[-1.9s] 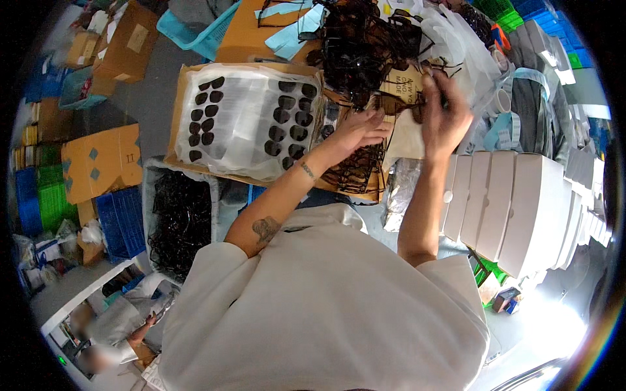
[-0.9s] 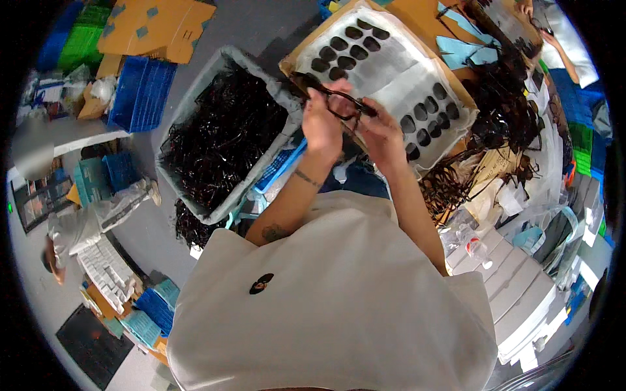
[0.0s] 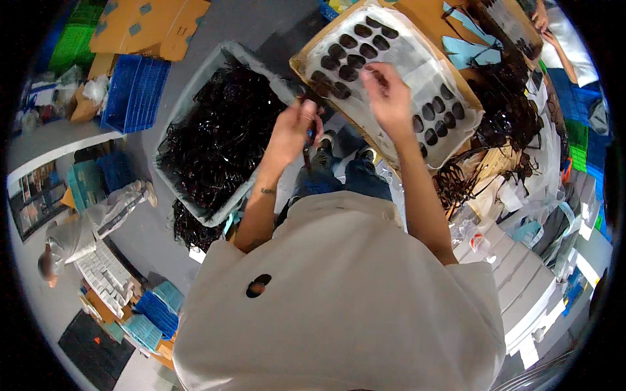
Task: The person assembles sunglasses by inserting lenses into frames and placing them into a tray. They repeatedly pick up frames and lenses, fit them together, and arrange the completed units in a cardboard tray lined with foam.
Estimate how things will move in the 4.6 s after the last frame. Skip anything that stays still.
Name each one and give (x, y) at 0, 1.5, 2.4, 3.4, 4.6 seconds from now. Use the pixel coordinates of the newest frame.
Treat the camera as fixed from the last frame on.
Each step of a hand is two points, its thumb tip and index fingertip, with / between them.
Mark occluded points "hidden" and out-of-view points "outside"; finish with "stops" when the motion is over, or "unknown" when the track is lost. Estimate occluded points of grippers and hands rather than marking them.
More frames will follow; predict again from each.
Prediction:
dark brown sunglasses: (309, 112) (328, 104) (494, 197) hidden hidden
bunch of empty brown frames: (456, 184) (456, 184) (456, 184) (464, 193) (469, 208)
left hand: (315, 102)/(320, 114) (329, 99)/(339, 101) (479, 191)/(489, 186) (456, 193)/(456, 191) (457, 214)/(448, 193)
right hand: (363, 81)/(366, 69) (395, 146)/(399, 140) (485, 208)/(496, 201) (515, 150)/(515, 151) (463, 223)/(472, 203)

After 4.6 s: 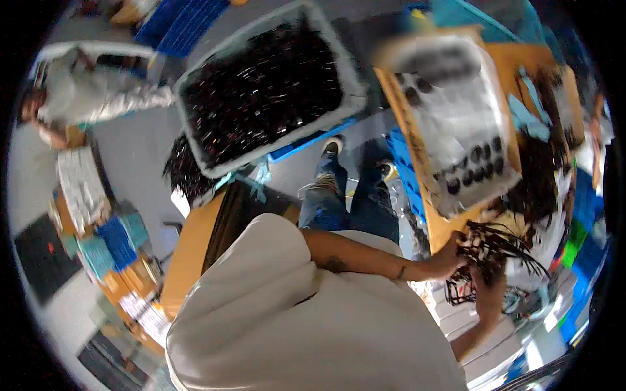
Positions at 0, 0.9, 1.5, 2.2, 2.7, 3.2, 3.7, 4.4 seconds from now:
dark brown sunglasses: hidden hidden hidden hidden (558, 151) (570, 185) (551, 236) (517, 233)
left hand: (468, 257)/(466, 235) (288, 108)/(270, 90) (330, 107)/(328, 92) unknown
right hand: (477, 267)/(488, 252) (303, 99)/(308, 84) (528, 229)/(531, 230) (541, 203)/(545, 196) (547, 156)/(561, 154) (567, 178)/(572, 185) (560, 230)/(560, 230) (511, 244)/(533, 231)

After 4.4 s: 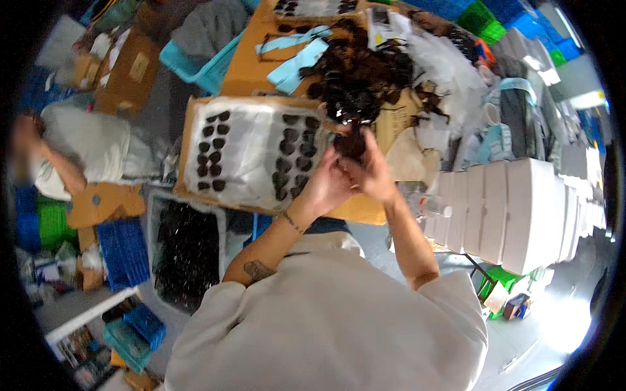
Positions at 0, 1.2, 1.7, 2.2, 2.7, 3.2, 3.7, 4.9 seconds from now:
dark brown sunglasses: (350, 145) (218, 165) (208, 199) (250, 175) (267, 161) (215, 185) (261, 200) (353, 194)
dark tinted lens: hidden (250, 179) (245, 112) (238, 114) stops
left hand: (334, 149)/(358, 151) (212, 165)/(226, 159) (205, 198)/(216, 196) (235, 172)/(239, 168) (264, 162)/(263, 151) (204, 176)/(221, 172) (274, 219)/(271, 214) (351, 182)/(351, 169)
right hand: (342, 166)/(345, 128) (257, 181)/(243, 167) (243, 112)/(252, 110) (252, 175)/(241, 165) (271, 173)/(266, 168) (278, 117)/(276, 112) (276, 121)/(278, 113) (448, 60)/(440, 57)

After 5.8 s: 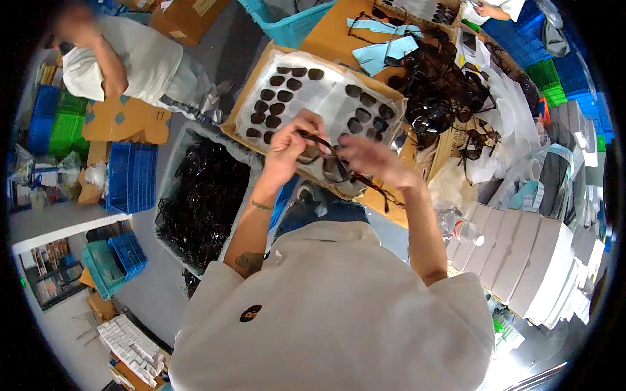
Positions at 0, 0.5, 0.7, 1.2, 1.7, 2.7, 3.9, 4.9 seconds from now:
dark brown sunglasses: (328, 152) (314, 129) (283, 121) (235, 138) (310, 141) (256, 121) hidden hidden
dark brown sunglasses: hidden hidden hidden hidden hidden hidden (486, 110) (415, 172)
left hand: (298, 136)/(314, 138) (309, 145)/(310, 137) (283, 126)/(291, 119) (233, 139)/(240, 132) (296, 136)/(300, 131) (249, 114)/(263, 109) (399, 211)/(401, 196) (421, 175)/(421, 153)
right hand: (353, 163)/(342, 143) (309, 149)/(310, 136) (310, 133)/(310, 125) (317, 87)/(322, 84) (315, 145)/(309, 138) (350, 102)/(351, 97) (483, 130)/(483, 121) (401, 181)/(405, 163)

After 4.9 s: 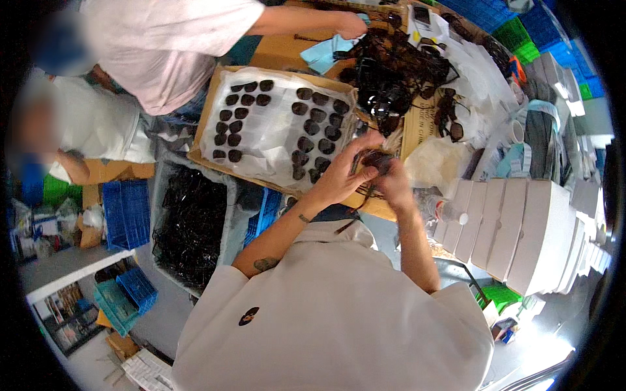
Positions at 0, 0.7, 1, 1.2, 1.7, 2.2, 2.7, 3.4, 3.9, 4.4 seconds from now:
dark brown sunglasses: (375, 162) (293, 166) (240, 154) (208, 157) (209, 175) (278, 146) (252, 153) (240, 159) (381, 179) hidden
dark tinted lens: hidden hidden hidden (277, 120) (263, 112) (257, 112) stops
dark tinted lens: hidden hidden hidden hidden hidden hidden (282, 145) (292, 122) stops
left hand: (377, 164)/(376, 141) (293, 172)/(295, 153) (237, 154)/(247, 143) (202, 157)/(212, 148) (208, 174)/(217, 169) (257, 151)/(265, 134) (244, 144)/(253, 138) (258, 170)/(264, 167) (378, 194)/(380, 182) (395, 194)/(396, 176)
right hand: (364, 173)/(365, 155) (298, 174)/(290, 153) (269, 161)/(264, 152) (272, 127)/(272, 119) (265, 107)/(270, 101) (288, 161)/(283, 160) (277, 145)/(274, 142) (355, 104)/(359, 92) (433, 116)/(436, 111) (476, 96)/(478, 80)

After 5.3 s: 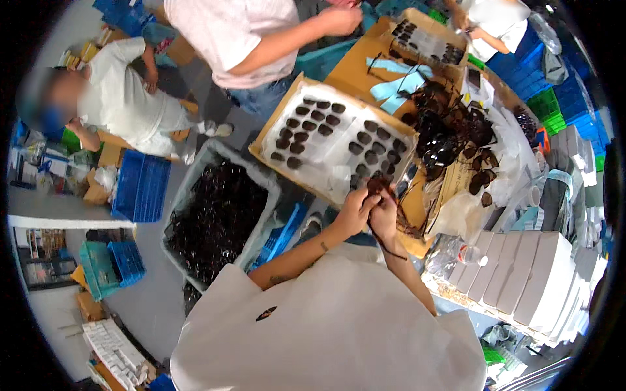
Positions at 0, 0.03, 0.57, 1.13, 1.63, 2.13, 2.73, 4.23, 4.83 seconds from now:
dark brown sunglasses: (379, 188) (378, 187) (266, 172) (258, 190) (308, 170) (271, 175) (314, 180) (245, 193) (249, 188)
dark tinted lens: hidden hidden (339, 162) (321, 141) stops
left hand: (378, 194)/(381, 189) (376, 195)/(378, 190) (261, 168)/(273, 169) (254, 188)/(265, 190) (314, 182)/(313, 182) (262, 171)/(282, 176) (305, 170)/(307, 174) (243, 191)/(251, 185) (251, 188)/(251, 178)
right hand: (371, 197)/(369, 184) (369, 196)/(366, 183) (334, 162)/(333, 155) (327, 141)/(327, 134) (319, 181)/(320, 167) (321, 138)/(326, 135) (322, 190)/(319, 179) (354, 159)/(361, 150) (354, 162)/(356, 151)

